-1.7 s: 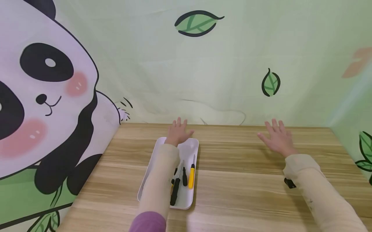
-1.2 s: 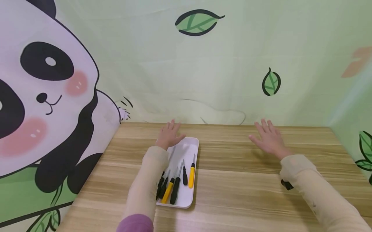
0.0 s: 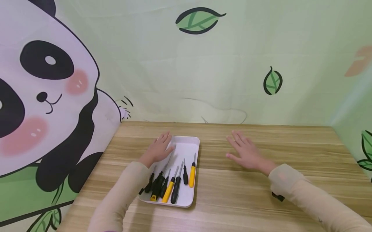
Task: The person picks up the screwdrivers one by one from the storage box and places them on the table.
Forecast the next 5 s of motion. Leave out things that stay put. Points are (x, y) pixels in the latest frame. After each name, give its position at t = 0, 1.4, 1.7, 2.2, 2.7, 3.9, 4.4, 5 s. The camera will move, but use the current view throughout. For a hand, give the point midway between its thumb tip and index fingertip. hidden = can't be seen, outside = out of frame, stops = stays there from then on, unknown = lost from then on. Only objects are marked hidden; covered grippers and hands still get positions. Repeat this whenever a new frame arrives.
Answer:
left hand: (171, 139) (158, 152) (157, 153) stops

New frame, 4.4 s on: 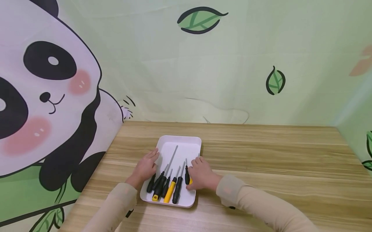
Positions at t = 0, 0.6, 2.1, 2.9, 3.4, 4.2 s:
small yellow-handled screwdriver: (193, 175) hidden hidden (191, 172) (191, 166) (194, 162)
right hand: (188, 175) (188, 176) (190, 177) (187, 171) (186, 166) (188, 160)

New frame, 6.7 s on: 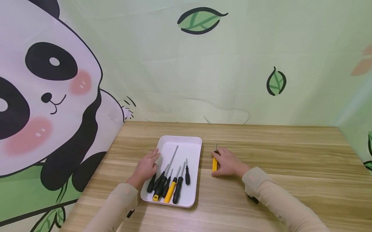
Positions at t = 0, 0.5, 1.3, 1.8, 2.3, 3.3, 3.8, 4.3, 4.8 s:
right hand: (207, 159) (207, 159) (207, 155) (198, 152) (189, 157) (182, 163) (182, 167) stops

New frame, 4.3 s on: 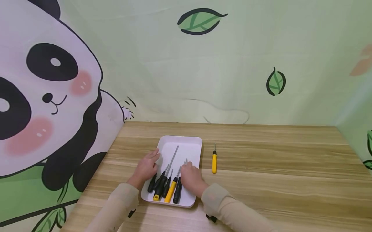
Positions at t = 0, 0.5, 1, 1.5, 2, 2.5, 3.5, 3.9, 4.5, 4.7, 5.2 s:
small black screwdriver: (187, 171) (187, 172) (185, 167) (182, 166) (186, 162) (190, 159) (208, 154) (215, 153) (221, 154) (222, 155) (223, 158)
right hand: (183, 169) (182, 169) (181, 164) (179, 160) (181, 157) (185, 155) (203, 151) (209, 150) (214, 150) (215, 151) (215, 154)

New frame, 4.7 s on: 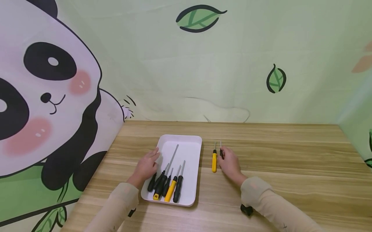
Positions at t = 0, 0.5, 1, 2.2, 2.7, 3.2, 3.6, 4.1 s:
right hand: (215, 149) (215, 152) (216, 153) (217, 153) (215, 150) (208, 151) (202, 155) (192, 160)

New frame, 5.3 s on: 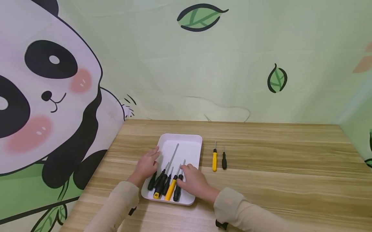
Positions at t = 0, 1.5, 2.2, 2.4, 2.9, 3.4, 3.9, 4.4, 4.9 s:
large black-handled screwdriver: (179, 181) (179, 183) (180, 182) (181, 182) (181, 182) (181, 182) (181, 176) (185, 167) (194, 157)
right hand: (178, 169) (177, 176) (176, 174) (177, 174) (176, 175) (176, 174) (177, 168) (181, 160) (190, 151)

